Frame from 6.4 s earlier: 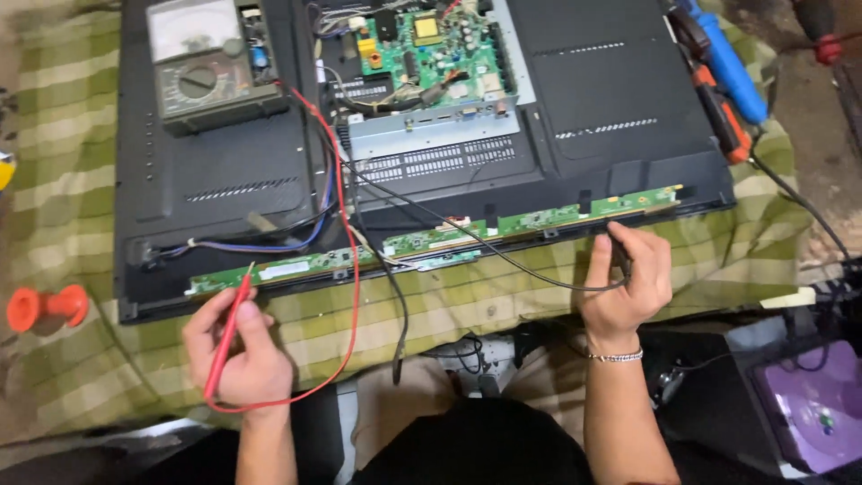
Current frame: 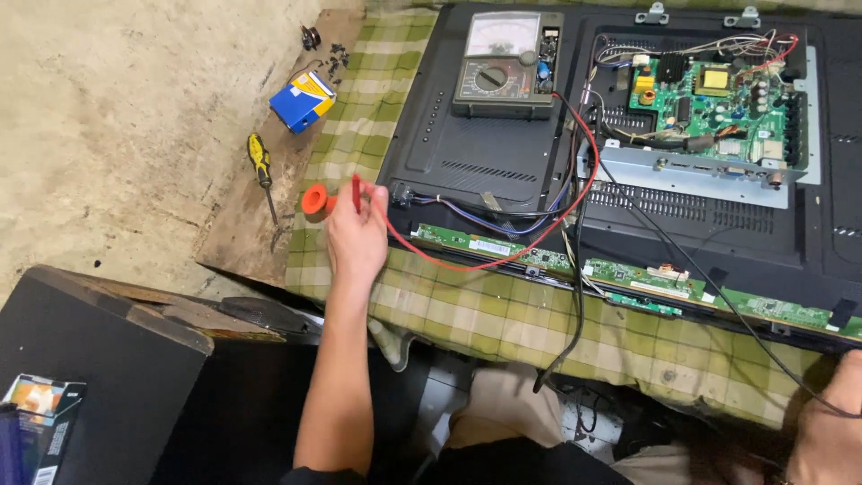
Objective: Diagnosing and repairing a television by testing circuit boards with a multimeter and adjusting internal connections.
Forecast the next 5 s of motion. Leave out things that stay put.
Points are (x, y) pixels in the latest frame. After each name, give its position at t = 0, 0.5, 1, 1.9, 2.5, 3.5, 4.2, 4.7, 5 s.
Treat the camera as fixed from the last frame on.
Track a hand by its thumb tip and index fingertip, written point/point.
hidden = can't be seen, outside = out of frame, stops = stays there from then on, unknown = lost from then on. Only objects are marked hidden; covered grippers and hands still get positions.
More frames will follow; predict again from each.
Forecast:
analog multimeter: (508, 63) (508, 63) (508, 63) (512, 67) (505, 59) (238, 209) (259, 211) (252, 216) (252, 216)
red test probe: (357, 195) (370, 182) (410, 224) (547, 427) (443, 436) hidden hidden hidden hidden
flat-screen television: (633, 168) (633, 168) (633, 168) (633, 168) (633, 168) (633, 168) (633, 168) (722, 173) (728, 183)
left hand: (379, 192)/(375, 197) (387, 189)/(384, 195) (423, 243)/(415, 225) (529, 51)/(459, 14) (526, 46)/(461, 7) (238, 207)/(231, 208) (271, 193)/(250, 175) unknown
right hand: (856, 362)/(831, 371) (852, 359)/(826, 365) outside (542, 424)/(534, 407) (459, 442)/(447, 415) (675, 374)/(651, 325) (691, 376)/(678, 319) (691, 367)/(690, 313) (700, 384)/(706, 325)

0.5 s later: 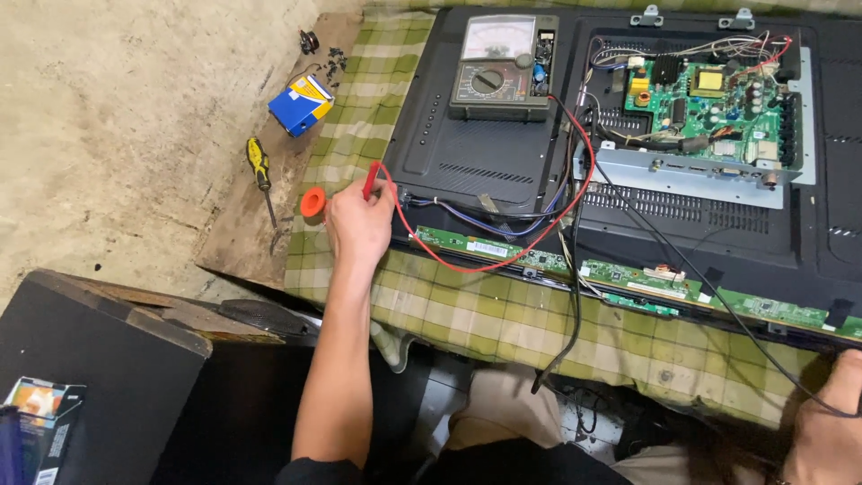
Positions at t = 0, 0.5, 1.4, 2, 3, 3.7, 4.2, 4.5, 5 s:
analog multimeter: (502, 66) (502, 66) (512, 67) (505, 59) (237, 210) (258, 213) (251, 217) stops
red test probe: (370, 182) (412, 224) (549, 425) (446, 436) hidden hidden hidden hidden hidden
flat-screen television: (633, 168) (633, 168) (633, 168) (633, 168) (633, 168) (633, 168) (722, 171) (728, 181) (662, 164)
left hand: (388, 189)/(384, 196) (425, 243)/(417, 225) (528, 50)/(459, 14) (525, 45)/(460, 7) (238, 209)/(230, 209) (271, 194)/(250, 176) unknown
right hand: (852, 356)/(826, 362) outside (544, 423)/(536, 406) (461, 442)/(449, 415) (677, 372)/(653, 323) (693, 373)/(679, 317) (693, 365)/(691, 311) (702, 382)/(707, 322) (673, 399)/(669, 340)

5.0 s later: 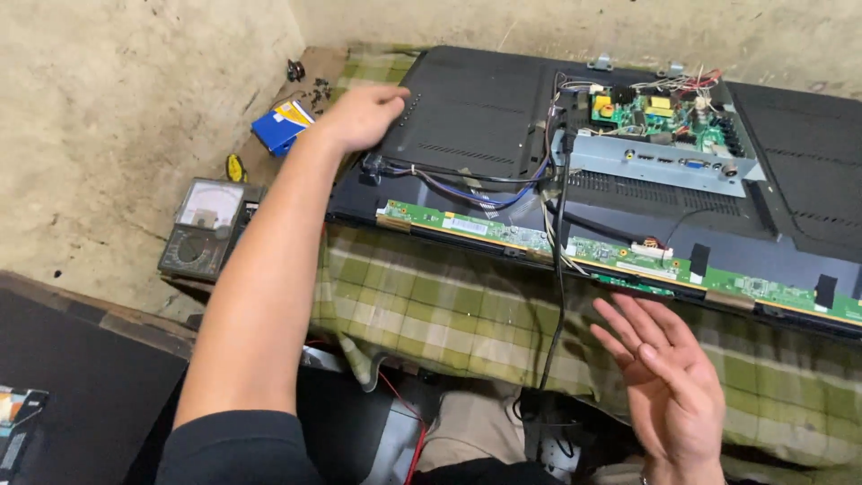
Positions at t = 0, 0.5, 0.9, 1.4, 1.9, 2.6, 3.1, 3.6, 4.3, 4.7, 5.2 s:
flat-screen television: (620, 175) (635, 169) (655, 134) (666, 76) (675, 72) (693, 61) (722, 54) (719, 30) (745, 36) (735, 31) (740, 28)
left hand: (397, 105)/(402, 94) (419, 67)/(417, 90) (435, 8)/(434, 50) unknown
right hand: (649, 348)/(640, 304) (662, 331)/(650, 282) (769, 235)/(732, 217) (838, 156)/(788, 152) (851, 140)/(802, 139) (858, 120)/(815, 120) outside/(834, 109) outside/(832, 99) (850, 188)/(832, 148) outside outside

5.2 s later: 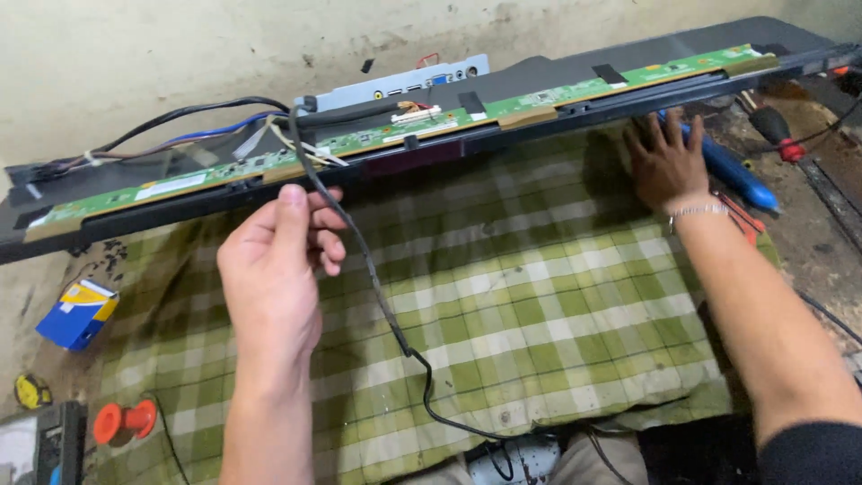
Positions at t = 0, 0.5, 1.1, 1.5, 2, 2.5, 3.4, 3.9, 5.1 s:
flat-screen television: (411, 128) (405, 146) (389, 156) (387, 145) (385, 126) (382, 128) (389, 127) (387, 126) (394, 161)
left hand: (291, 188)/(330, 196) (293, 203)/(332, 211) (296, 207)/(334, 215) (281, 191)/(324, 197) (282, 176)/(324, 184) (276, 141)/(321, 153) (281, 138)/(325, 152) (279, 134)/(322, 152) (312, 219)/(349, 224)
right hand: (633, 160)/(630, 128) (645, 203)/(637, 182) (620, 213)/(617, 201) (623, 212)/(623, 200) (631, 211)/(635, 200) (631, 227)/(640, 214) (633, 226)/(644, 212) (634, 224)/(644, 210) (642, 221)/(653, 202)

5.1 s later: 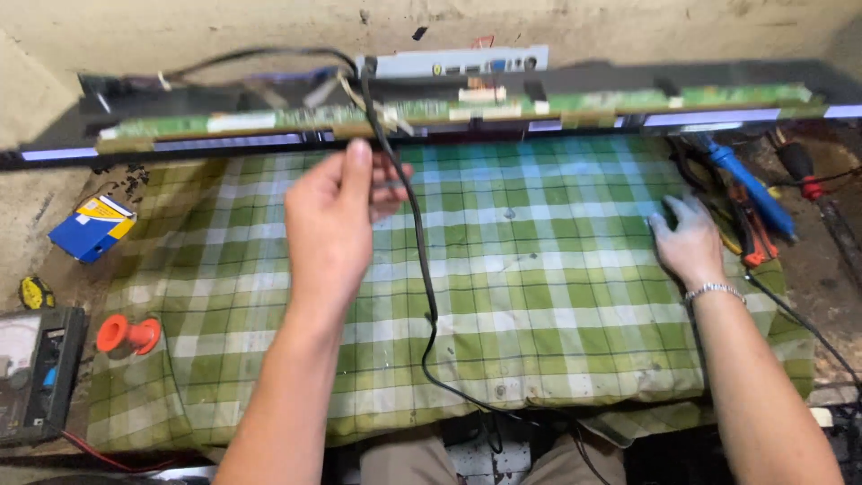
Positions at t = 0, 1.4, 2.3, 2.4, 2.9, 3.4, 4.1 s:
analog multimeter: (34, 375) (34, 375) (34, 375) (34, 375) (34, 375) (34, 375) (19, 356)
flat-screen television: (451, 105) (436, 205) (455, 209) (456, 208) (452, 219) stops
left hand: (361, 149)/(394, 162) (336, 312)/(406, 310) (323, 312)/(403, 325) (327, 312)/(403, 331) (328, 342)/(363, 363) (61, 265)/outside (66, 340)/outside
right hand: (654, 218)/(668, 202) (666, 336)/(672, 312) (498, 455)/(492, 431) (505, 446)/(501, 426) (540, 421)/(532, 400) (508, 452)/(500, 432) (507, 461)/(501, 445)

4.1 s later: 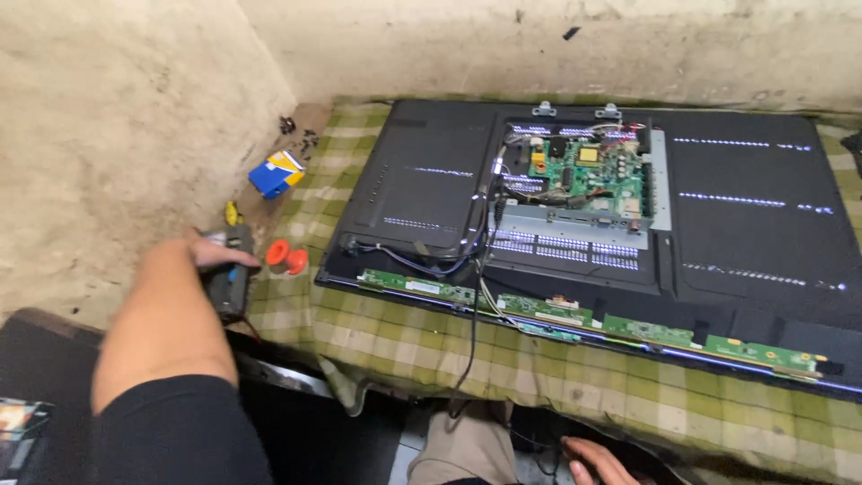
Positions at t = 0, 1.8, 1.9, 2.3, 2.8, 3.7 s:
analog multimeter: (226, 273) (436, 158) (424, 167) stops
red test probe: hidden hidden (483, 465) (486, 415) (469, 448) (790, 366)
black test probe: hidden hidden hidden (467, 452) (440, 437) hidden
left hand: (248, 264)/(182, 234) (446, 134)/(389, 99) (369, 253)/(368, 209) (473, 473)/(479, 475) (451, 454)/(471, 447) (322, 396)/(319, 372)

